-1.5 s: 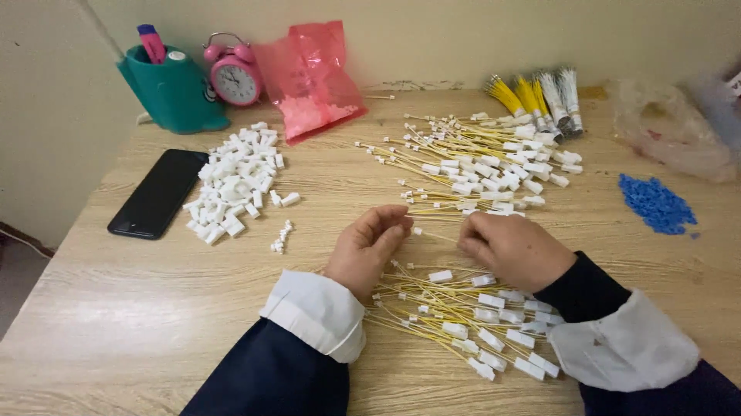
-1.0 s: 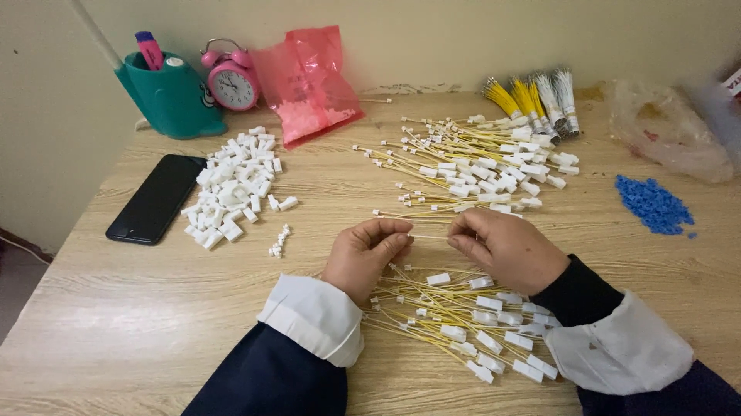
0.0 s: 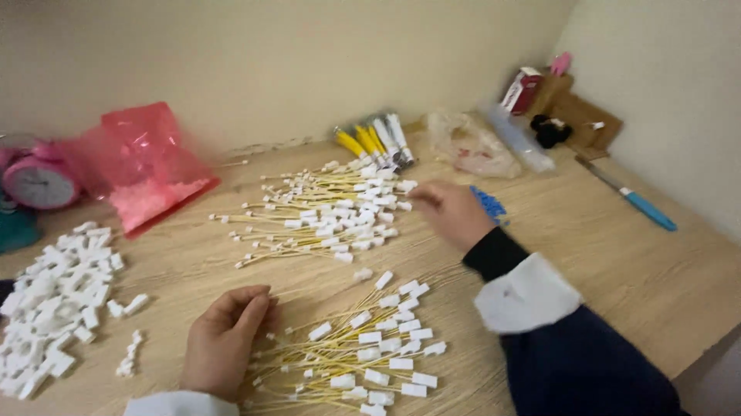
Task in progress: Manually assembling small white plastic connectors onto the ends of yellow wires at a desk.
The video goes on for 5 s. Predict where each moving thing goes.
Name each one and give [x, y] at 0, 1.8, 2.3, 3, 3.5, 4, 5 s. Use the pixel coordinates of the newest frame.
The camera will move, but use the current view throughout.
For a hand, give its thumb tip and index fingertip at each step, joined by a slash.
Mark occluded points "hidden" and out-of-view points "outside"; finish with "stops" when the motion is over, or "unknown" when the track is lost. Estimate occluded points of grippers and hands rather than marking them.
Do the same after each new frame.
yellow wire with white connectors: [322, 287] hidden hidden [324, 295] [327, 288] [326, 287] [285, 292]
right hand: [417, 202]/[410, 199] [469, 145]/[471, 146] [471, 148]/[474, 147] [449, 217]/[446, 218] [454, 242]/[448, 241] [372, 274]/[366, 265] [282, 297]/[258, 269]

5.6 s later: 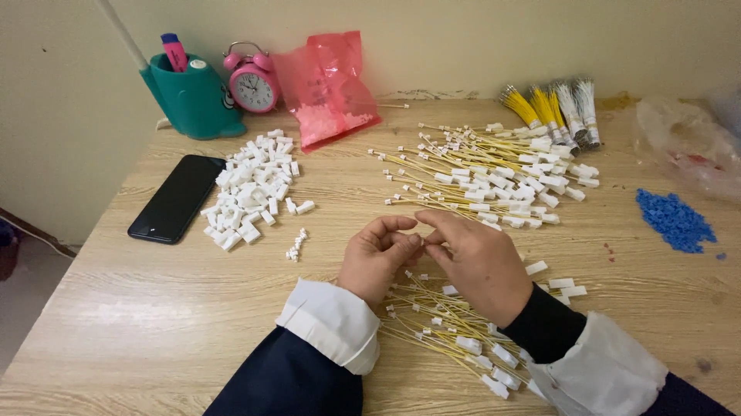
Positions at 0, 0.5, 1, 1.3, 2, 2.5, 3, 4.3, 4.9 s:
yellow wire with white connectors: [428, 242] [422, 241] [423, 241] [421, 238] [421, 240] [421, 237] [421, 237] [424, 221] [424, 221]
left hand: [417, 240]/[412, 227] [416, 238]/[411, 225] [415, 237]/[409, 221] [409, 234]/[406, 220] [403, 233]/[400, 217] [405, 233]/[401, 216] [412, 233]/[407, 217] [388, 219]/[380, 203] [417, 242]/[422, 232]
right hand: [433, 247]/[416, 211] [424, 244]/[412, 213] [424, 246]/[423, 238] [420, 240]/[418, 234] [420, 241]/[412, 240] [426, 238]/[416, 235] [428, 237]/[416, 232] [442, 273]/[448, 267] [431, 251]/[444, 249]

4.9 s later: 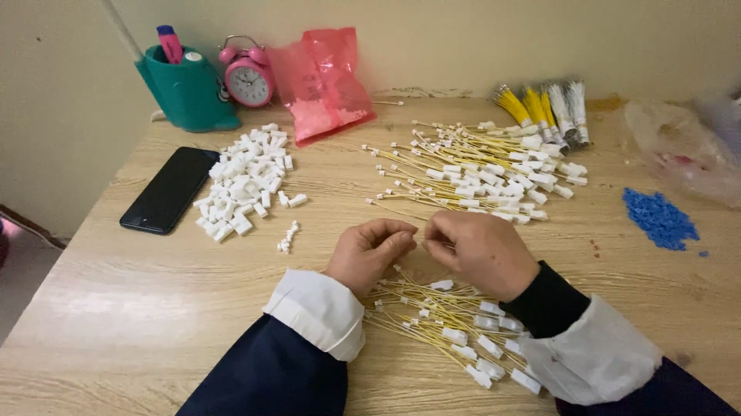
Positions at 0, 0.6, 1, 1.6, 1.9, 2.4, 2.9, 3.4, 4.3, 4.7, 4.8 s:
yellow wire with white connectors: [426, 240] [443, 240] [442, 236] [445, 232] [430, 236] [421, 231] [413, 228] [412, 230] stops
left hand: [409, 236]/[414, 227] [394, 232]/[399, 222] [393, 231]/[396, 222] [392, 225]/[397, 219] [392, 226]/[398, 218] [399, 227]/[393, 209] [403, 229]/[395, 211] [399, 230]/[393, 211] [403, 234]/[396, 211] [404, 236]/[399, 214] [403, 231]/[396, 208]
right hand: [422, 245]/[435, 243] [602, 243]/[602, 235] [598, 260]/[604, 261] [538, 229]/[535, 224] [434, 214]/[426, 217] [416, 226]/[408, 207] [413, 224]/[400, 206] [408, 224]/[401, 221] [419, 233]/[408, 227] [415, 233]/[406, 235] [416, 228]/[408, 227]

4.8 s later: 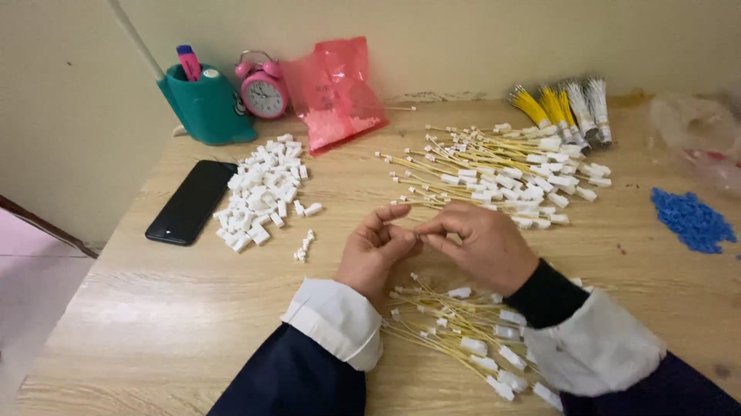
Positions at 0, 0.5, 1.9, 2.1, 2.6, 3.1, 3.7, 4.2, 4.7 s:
yellow wire with white connectors: [424, 237] [451, 231] [456, 230] [456, 230] [456, 230] [456, 230] hidden hidden hidden
yellow wire with white connectors: hidden hidden [478, 253] [462, 244] [466, 236] [468, 235] [436, 233] [429, 235] [428, 238]
left hand: [415, 234]/[407, 212] [407, 222]/[403, 208] [409, 226]/[412, 217] [410, 228]/[411, 218] [407, 229]/[409, 220] [414, 229]/[416, 220] [413, 229]/[411, 217] [418, 236]/[417, 214] [417, 240]/[418, 214]
right hand: [427, 232]/[420, 231] [439, 299]/[450, 291] [512, 239]/[508, 229] [597, 223]/[595, 217] [631, 248]/[636, 246] [586, 237]/[593, 234] [431, 231]/[434, 228] [422, 241]/[425, 236] [422, 244]/[429, 243]

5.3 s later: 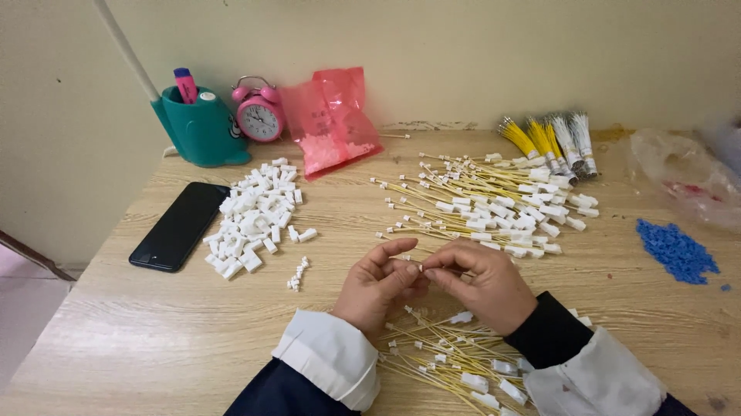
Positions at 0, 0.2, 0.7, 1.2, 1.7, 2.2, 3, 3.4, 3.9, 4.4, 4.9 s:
yellow wire with white connectors: [427, 270] [426, 271] [426, 271] [429, 265] [439, 261] [439, 261] [439, 261] [439, 261] [439, 261] [439, 261] hidden
yellow wire with white connectors: hidden hidden hidden hidden [449, 316] [455, 264] [448, 242] [449, 245] [454, 256] [451, 263] [459, 265]
left hand: [415, 269]/[412, 245] [417, 273]/[417, 250] [418, 272]/[415, 246] [413, 266]/[411, 239] [399, 258]/[396, 235] [398, 251]/[415, 256] [393, 246]/[398, 240] [396, 248]/[396, 245] [399, 257]/[404, 254] [395, 254]/[395, 259] [406, 255]/[404, 255]
right hand: [431, 272]/[424, 265] [429, 272]/[419, 266] [429, 274]/[420, 266] [426, 266]/[416, 260] [444, 316]/[447, 311] [513, 228]/[499, 227] [508, 231]/[492, 236] [510, 231]/[493, 237] [521, 224]/[509, 224] [620, 276]/[616, 275] [603, 269]/[610, 265]

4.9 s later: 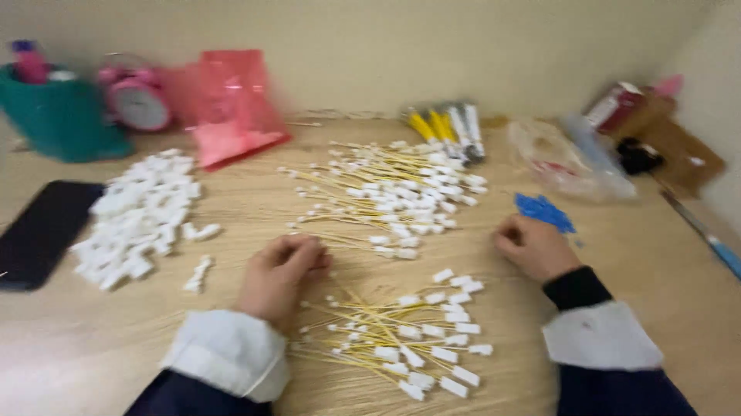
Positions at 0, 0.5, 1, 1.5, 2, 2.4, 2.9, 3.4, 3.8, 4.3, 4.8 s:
yellow wire with white connectors: [369, 248] [351, 249] [341, 249] [333, 246] [331, 248] [329, 246] [332, 244] [334, 246] [333, 249] [336, 250] [343, 239]
left hand: [315, 243]/[314, 244] [318, 244]/[319, 243] [318, 246]/[322, 239] [319, 245]/[319, 235] [320, 242]/[322, 243] [318, 240]/[315, 233] [321, 242]/[317, 231] [323, 245]/[319, 229] [322, 245]/[318, 229] [323, 247]/[320, 231] [319, 241]/[312, 225]
right hand: [493, 240]/[498, 236] [365, 227]/[356, 225] [349, 241]/[342, 237] [328, 249]/[323, 242] [331, 245]/[324, 241] [329, 245]/[323, 240] [332, 242]/[329, 242] [330, 241]/[328, 244] [330, 245]/[324, 242] [335, 250]/[329, 243] [344, 246]/[337, 239]

